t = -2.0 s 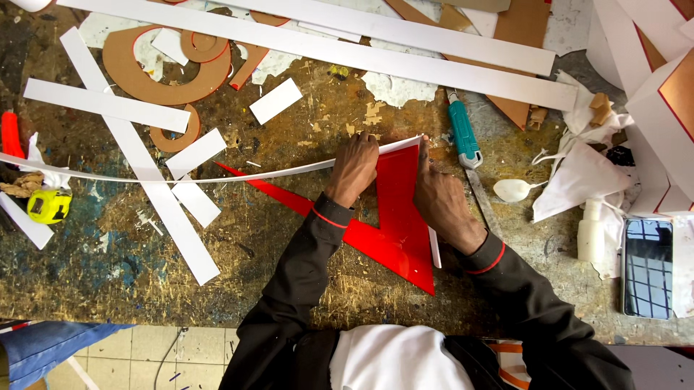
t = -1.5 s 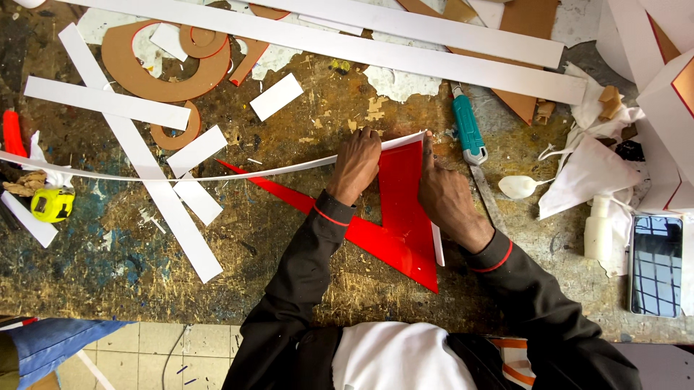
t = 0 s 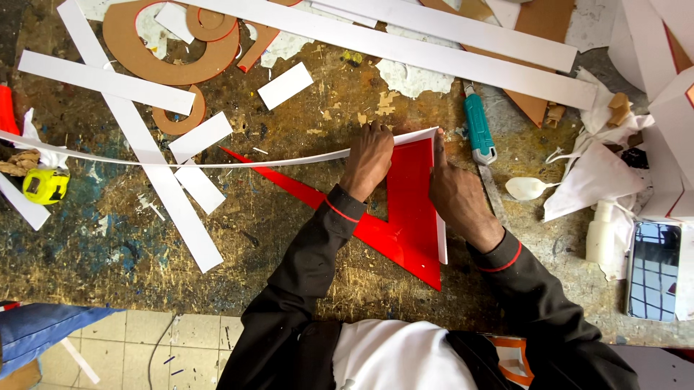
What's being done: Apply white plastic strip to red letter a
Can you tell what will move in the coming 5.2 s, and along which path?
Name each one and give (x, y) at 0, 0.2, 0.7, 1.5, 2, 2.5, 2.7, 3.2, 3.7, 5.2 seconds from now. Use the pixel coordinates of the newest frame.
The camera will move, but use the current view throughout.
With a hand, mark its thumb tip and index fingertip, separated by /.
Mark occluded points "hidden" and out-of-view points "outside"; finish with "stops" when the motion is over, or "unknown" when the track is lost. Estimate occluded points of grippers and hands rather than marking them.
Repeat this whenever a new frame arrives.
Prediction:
long curved white plastic strip: (217, 166) (213, 166) (229, 166) (218, 167) (222, 165) (229, 169) (226, 169) (229, 167) (227, 168) (277, 166)
short white plastic strip: (439, 198) (458, 175) (499, 48) (483, 40) (453, 73) (489, 248) (447, 224) (442, 200) (440, 199) (441, 181)
right hand: (437, 175)/(442, 133) (462, 151)/(477, 112) (525, 78)/(558, 67) (498, 53)/(532, 25) (480, 132)/(488, 120) (473, 197)/(500, 204) (434, 197)/(449, 186) (439, 179)/(445, 174) (434, 178)/(441, 172) (449, 186)/(445, 169)

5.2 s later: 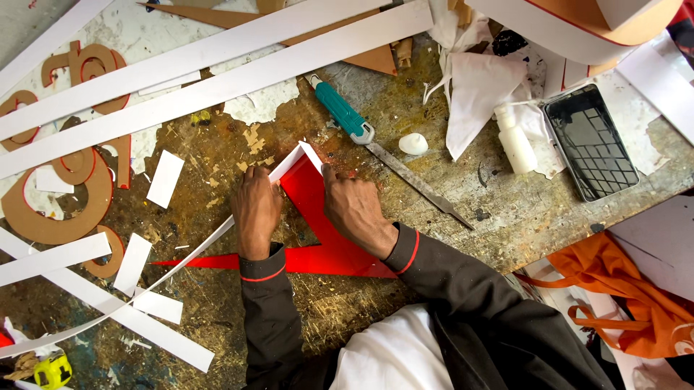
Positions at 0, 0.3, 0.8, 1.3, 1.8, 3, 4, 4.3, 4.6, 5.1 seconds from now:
right hand: (337, 188)/(330, 170) (338, 186)/(331, 170) (337, 189)/(332, 171) (342, 187)/(319, 150) (340, 187)/(313, 154) (341, 186)/(317, 152) (340, 185)/(316, 154) (340, 186)/(316, 154) (340, 186)/(317, 154) (333, 190)/(317, 170)

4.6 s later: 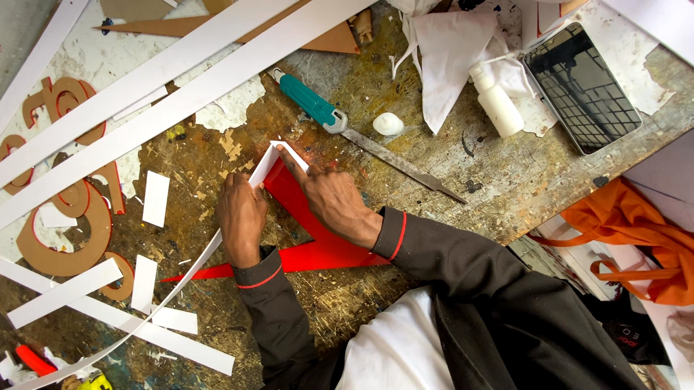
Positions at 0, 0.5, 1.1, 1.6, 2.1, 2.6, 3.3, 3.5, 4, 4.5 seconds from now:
long curved white plastic strip: (177, 289) (163, 299) (167, 300) (176, 291) (171, 295) stops
short white plastic strip: (310, 173) (330, 181) (326, 118) (254, 67) stops
small glue bottle with nozzle: (388, 125) (388, 125) (388, 125) (388, 125) (333, 163) (306, 182) (310, 175) (312, 174) (300, 189) (304, 185)
left hand: (255, 188)/(250, 181) (258, 188)/(250, 182) (264, 184)/(251, 170) (262, 185)/(258, 170) (265, 185)/(260, 173) (264, 179)/(260, 169) (270, 174)/(264, 167) (269, 175)/(260, 168) (269, 177)/(259, 166) (269, 181)/(259, 170)
right hand: (316, 181)/(286, 152) (309, 187)/(290, 169) (292, 140)/(278, 94) (357, 211)/(378, 197) (315, 191)/(345, 181) (285, 202)/(304, 191) (288, 194)/(309, 184) (291, 192)/(311, 183) (278, 207)/(296, 196) (281, 208)/(298, 191)

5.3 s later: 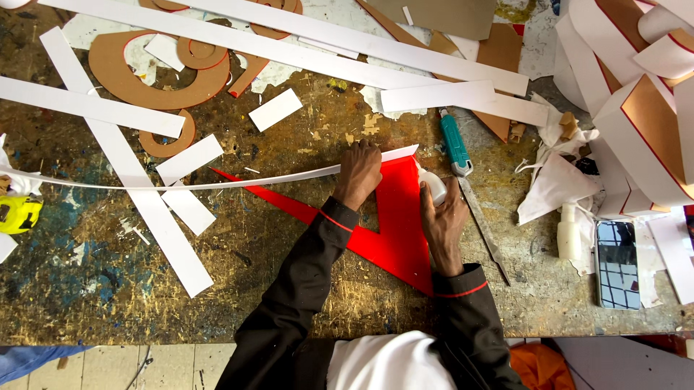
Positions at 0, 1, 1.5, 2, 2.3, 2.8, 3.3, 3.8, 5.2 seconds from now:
long curved white plastic strip: (210, 186) (230, 185) (258, 176) (302, 162) (301, 166) (303, 163) (313, 165) stops
small glue bottle with nozzle: (433, 186) (500, 152) (483, 123) (484, 147) stops
left hand: (371, 170)/(368, 157) (373, 169)/(369, 156) (368, 161)/(369, 162) (372, 158)/(377, 160) (375, 162)/(376, 162) (376, 156)/(376, 153) (379, 157)/(380, 158) (376, 150)/(380, 155) (377, 150)/(379, 154)
right hand: (424, 183)/(436, 188) (499, 151)/(508, 149) (470, 115)/(498, 101) (466, 149)/(472, 146) (426, 149)/(420, 141) (422, 140)/(417, 139) (438, 144)/(425, 143) (430, 143)/(423, 143) (429, 146)/(425, 145)

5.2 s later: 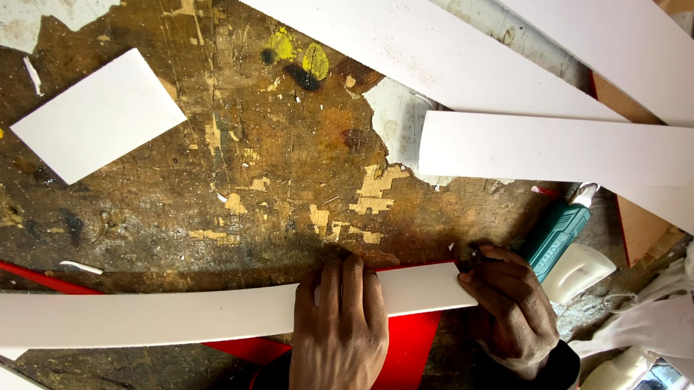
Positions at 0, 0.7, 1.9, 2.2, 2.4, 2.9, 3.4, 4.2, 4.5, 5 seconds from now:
long curved white plastic strip: (206, 316) (187, 318) outside outside outside outside outside outside outside outside
small glue bottle with nozzle: (577, 273) (577, 273) (577, 273) (577, 273) (577, 273) (577, 273) (577, 273) (577, 273) (577, 273) (583, 260)
white spray bottle: (620, 373) (620, 373) (620, 373) (620, 373) (620, 373) (620, 373) (632, 377) outside outside outside
left hand: (359, 281)/(362, 271) (355, 276)/(361, 281) (357, 275)/(359, 237) (357, 272)/(358, 232) (350, 271)/(354, 243) (352, 288)/(350, 276) (363, 259)/(352, 248) (355, 233)/(348, 219) (355, 243)/(348, 231) (349, 256)/(342, 239)
right hand: (475, 301)/(465, 275) (483, 281)/(463, 273) (448, 360)/(420, 344) (450, 345)/(418, 339) (445, 351)/(415, 346) (433, 330)/(423, 326) (603, 372)/(635, 378) outside/(487, 384) outside (572, 323)/(641, 328)

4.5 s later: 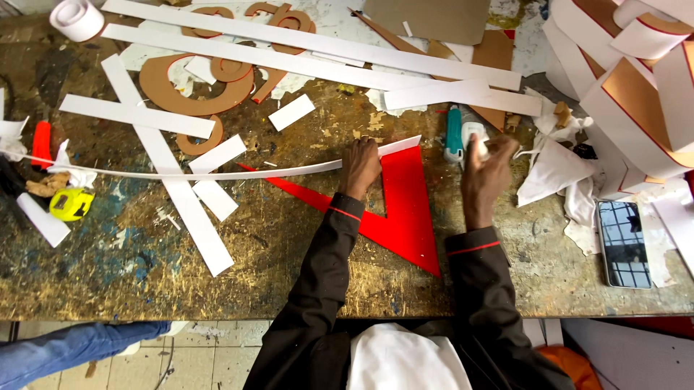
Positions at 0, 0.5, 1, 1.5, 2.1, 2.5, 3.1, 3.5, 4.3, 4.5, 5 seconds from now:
small glue bottle with nozzle: (474, 134) (472, 128) (473, 154) (420, 163) (419, 162) (418, 162) (430, 160) (439, 157) (451, 158) (475, 142) (482, 150)
white spray bottle: (485, 155) (517, 162) stops
right hand: (475, 139)/(493, 143) (464, 133)/(482, 118) (471, 136)/(477, 143) (408, 154)/(417, 149) (404, 156)/(417, 149) (403, 157)/(417, 150) (415, 153)/(430, 147) (425, 150)/(439, 146) (443, 146)/(454, 143) (478, 140)/(490, 141) (474, 152)/(497, 137)

